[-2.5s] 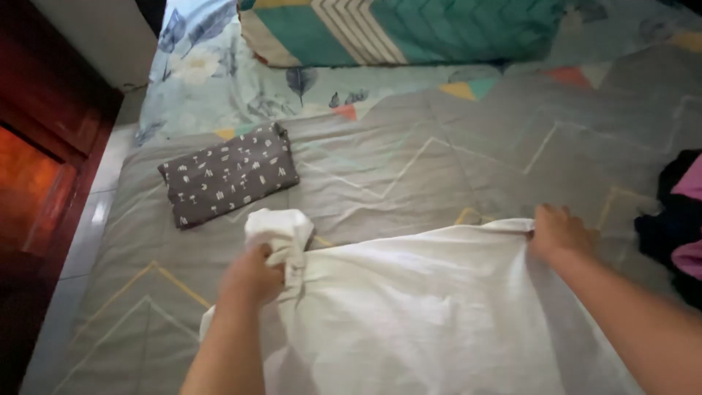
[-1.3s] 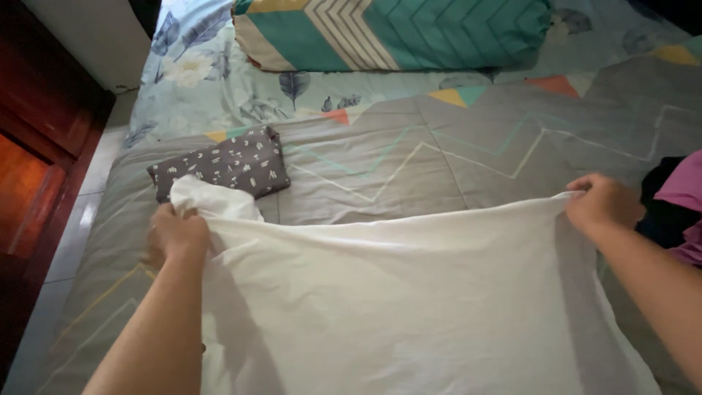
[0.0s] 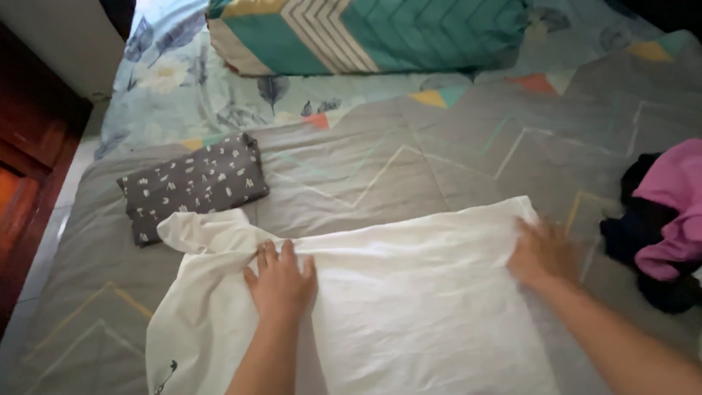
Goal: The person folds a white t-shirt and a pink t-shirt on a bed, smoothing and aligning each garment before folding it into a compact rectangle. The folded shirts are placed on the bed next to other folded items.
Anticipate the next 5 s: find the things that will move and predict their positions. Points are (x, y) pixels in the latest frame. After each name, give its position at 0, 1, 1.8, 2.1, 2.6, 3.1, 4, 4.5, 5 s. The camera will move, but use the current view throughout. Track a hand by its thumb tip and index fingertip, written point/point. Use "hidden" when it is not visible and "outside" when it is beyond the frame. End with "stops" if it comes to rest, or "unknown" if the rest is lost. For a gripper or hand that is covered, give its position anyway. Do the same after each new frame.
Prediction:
white t-shirt: (367, 335) (374, 326) (368, 327) (343, 321) (341, 301) (359, 289) (349, 294) (344, 298) (330, 288)
left hand: (311, 262)/(286, 238) (330, 239)/(316, 231) (198, 226)/(171, 249) (200, 230)/(201, 210) (175, 206)/(178, 193) (230, 220)/(218, 233) (216, 248)/(218, 246) (208, 229)/(214, 235) (205, 189)/(220, 204)
right hand: (512, 239)/(522, 217) (483, 225)/(500, 194) (246, 233)/(249, 220) (224, 225)/(244, 206) (253, 183)/(254, 178) (267, 209)/(285, 195) (266, 196)/(273, 208) (269, 198)/(273, 204) (228, 189)/(222, 197)

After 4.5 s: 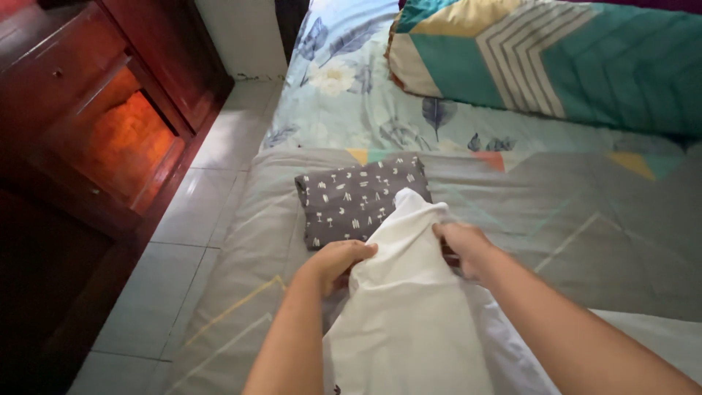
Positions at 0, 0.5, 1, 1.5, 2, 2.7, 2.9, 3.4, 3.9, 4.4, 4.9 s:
white t-shirt: (516, 375) (526, 371) (533, 375) (530, 381) (536, 393) outside outside outside outside outside outside
left hand: (376, 248)/(375, 254) (386, 208)/(386, 222) (367, 207)/(370, 209) (344, 192)/(354, 188) (342, 281)/(336, 287) (292, 317)/(290, 317) (297, 333)/(290, 324) (280, 348)/(257, 333) (307, 359)/(299, 364) outside outside
right hand: (432, 227)/(432, 233) (429, 223)/(410, 225) (442, 219)/(439, 220) (449, 215)/(479, 218) (370, 267)/(370, 260) (349, 322)/(356, 292) outside/(326, 354) outside outside outside/(323, 385) outside/(327, 384)

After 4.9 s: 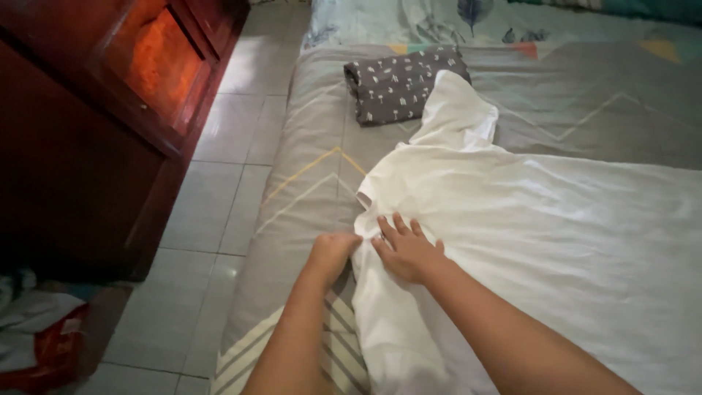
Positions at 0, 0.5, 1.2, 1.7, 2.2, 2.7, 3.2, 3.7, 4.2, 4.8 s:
white t-shirt: (543, 263) (546, 265) (549, 279) (573, 302) (574, 314) (573, 316) (570, 315) (571, 312) (571, 317) (576, 322)
left hand: (358, 243)/(360, 243) (340, 257)/(332, 258) (361, 273)/(347, 237) (445, 368)/(437, 351) (403, 387)/(407, 367) (407, 374)/(400, 358) (412, 369)/(406, 355) (399, 382)/(403, 374) (392, 381)/(402, 363) (373, 393)/(377, 379)
right hand: (374, 241)/(381, 215) (371, 254)/(379, 217) (460, 262)/(463, 229) (602, 354)/(602, 315) (506, 366)/(501, 329) (441, 378)/(427, 342) (429, 375)/(429, 362) (429, 362)/(426, 357) (438, 369)/(432, 353) outside

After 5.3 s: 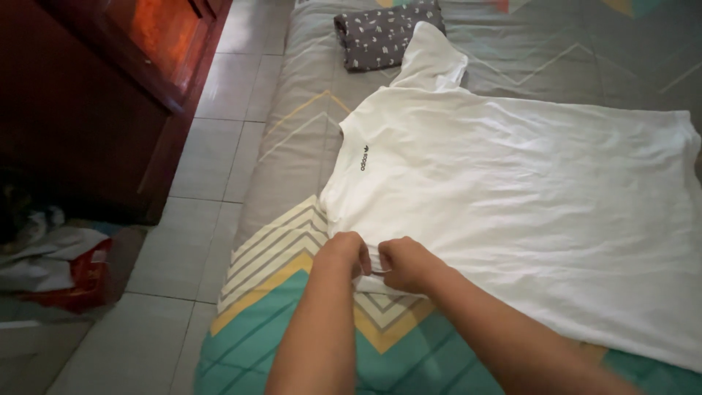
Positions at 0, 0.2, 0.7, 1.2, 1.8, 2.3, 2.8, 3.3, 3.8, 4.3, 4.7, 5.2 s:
white t-shirt: (507, 206) (506, 206) (509, 203) (505, 204) (500, 205) (509, 209) (512, 211) (509, 213) (507, 209) (515, 214) (521, 214) (517, 209)
left hand: (350, 273)/(365, 270) (351, 273)/(363, 269) (373, 277)/(367, 265) (362, 281)/(368, 267) (361, 266)/(362, 265) (381, 285)/(378, 277) (367, 287)/(366, 269) (360, 295)/(356, 281) (364, 302)/(342, 288) (360, 311)/(347, 296) (354, 306)/(345, 291) (344, 317)/(336, 303)
right hand: (391, 273)/(387, 267) (393, 272)/(390, 270) (401, 278)/(406, 282) (396, 273)/(396, 268) (410, 311)/(394, 308) (399, 292)/(420, 286) (416, 290)/(418, 285) (415, 294)/(414, 286) (409, 291)/(408, 293) (419, 307)/(419, 296) (414, 304)/(413, 297) (427, 298)/(421, 288)

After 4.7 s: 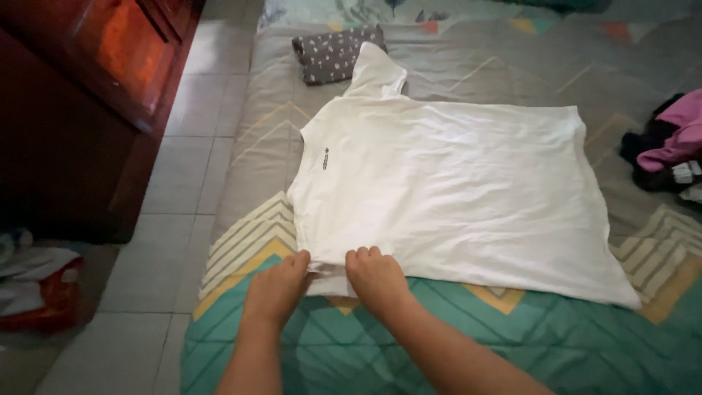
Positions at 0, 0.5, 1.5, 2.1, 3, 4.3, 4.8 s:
left hand: (310, 277)/(302, 265) (301, 285)/(295, 275) (291, 280)/(291, 266) (307, 304)/(298, 285) (306, 246)/(325, 226) (283, 204)/(261, 207) (313, 164)/(294, 143)
right hand: (361, 272)/(360, 266) (369, 263)/(364, 255) (370, 266)/(361, 266) (383, 288)/(377, 290) (560, 263)/(563, 245) (557, 210)/(567, 194) (529, 181)/(542, 165)

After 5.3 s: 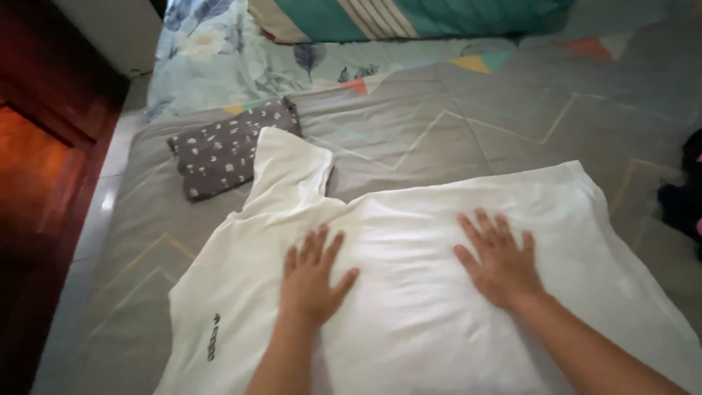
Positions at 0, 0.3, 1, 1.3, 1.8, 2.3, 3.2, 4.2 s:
white t-shirt: (411, 313) (406, 298) (400, 295) (396, 292) (399, 290) (410, 322) (410, 337) (407, 337)
left hand: (355, 272)/(338, 232) (288, 238)/(257, 212) (240, 206)/(233, 204) (245, 194)/(232, 188) (266, 155)/(267, 149) (238, 213)/(242, 211) (219, 301)/(217, 302) (206, 248)/(202, 254)
right hand: (458, 251)/(464, 215) (532, 218)/(552, 190) (523, 198)/(531, 173) (526, 191)/(521, 164) (536, 190)/(539, 178) (609, 226)/(602, 221) (617, 279)/(611, 271) (594, 233)/(607, 253)

